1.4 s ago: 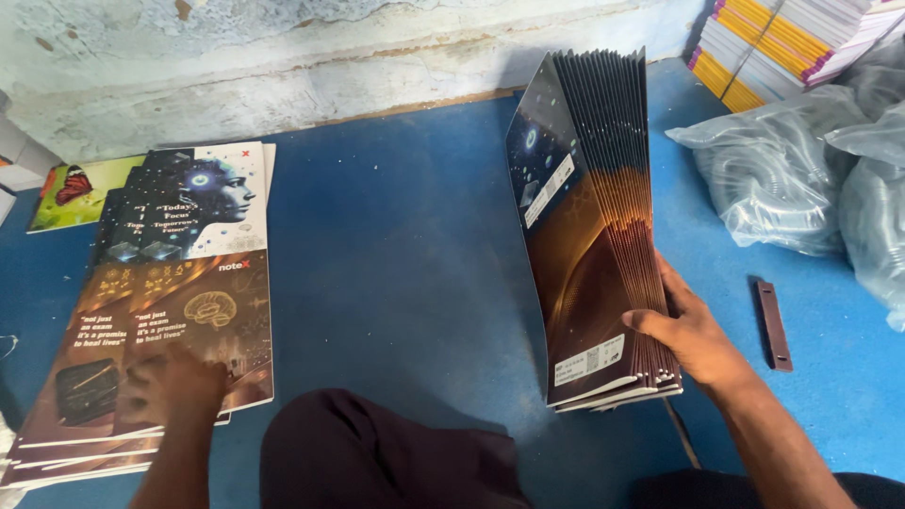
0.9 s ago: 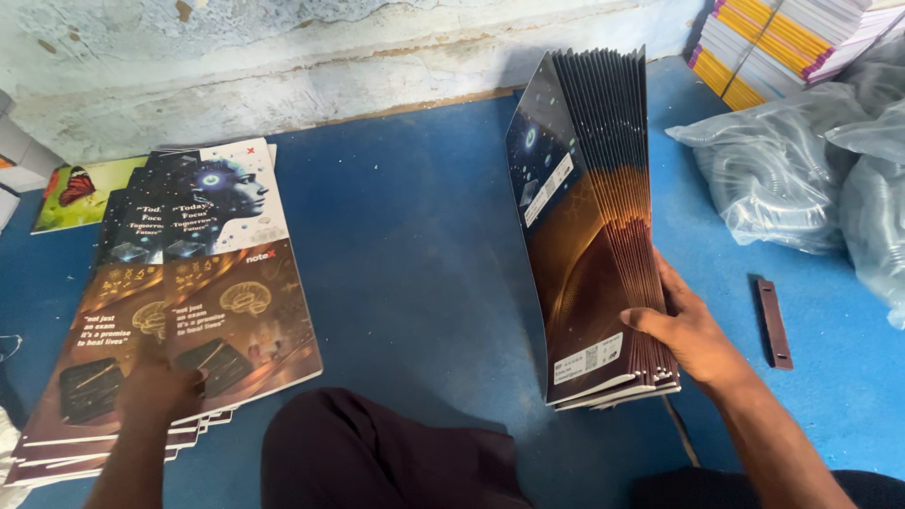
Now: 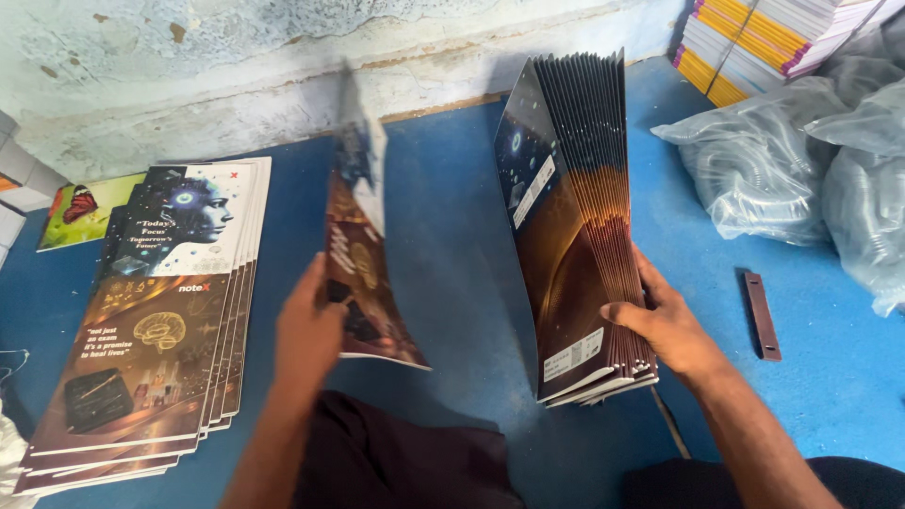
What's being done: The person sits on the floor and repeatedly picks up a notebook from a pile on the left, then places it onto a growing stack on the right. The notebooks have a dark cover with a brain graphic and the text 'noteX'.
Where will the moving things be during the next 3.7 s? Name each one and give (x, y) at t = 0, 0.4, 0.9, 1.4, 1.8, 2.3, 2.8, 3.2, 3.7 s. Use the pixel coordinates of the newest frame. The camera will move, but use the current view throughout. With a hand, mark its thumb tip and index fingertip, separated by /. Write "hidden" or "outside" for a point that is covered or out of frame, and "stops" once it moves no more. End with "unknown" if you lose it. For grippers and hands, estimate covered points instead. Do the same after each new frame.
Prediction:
dark noteX notebook with brain graphic: (363, 247) (491, 248) (548, 231) (552, 238) (550, 248) stops
stack of dark noteX notebooks: (580, 230) (587, 229) (597, 222) (590, 225) stops
left hand: (339, 302)/(317, 250) (476, 328)/(461, 275) (591, 316)/(558, 274) (538, 291)/(573, 286) (544, 225)/(539, 231) (549, 182)/(525, 153) (532, 196)/(546, 152) (534, 193)/(547, 146) (559, 186)/(538, 156)
right hand: (608, 312)/(625, 244) (612, 311)/(627, 240) (603, 308)/(626, 242) (575, 312)/(618, 265) (582, 315)/(624, 262) stops

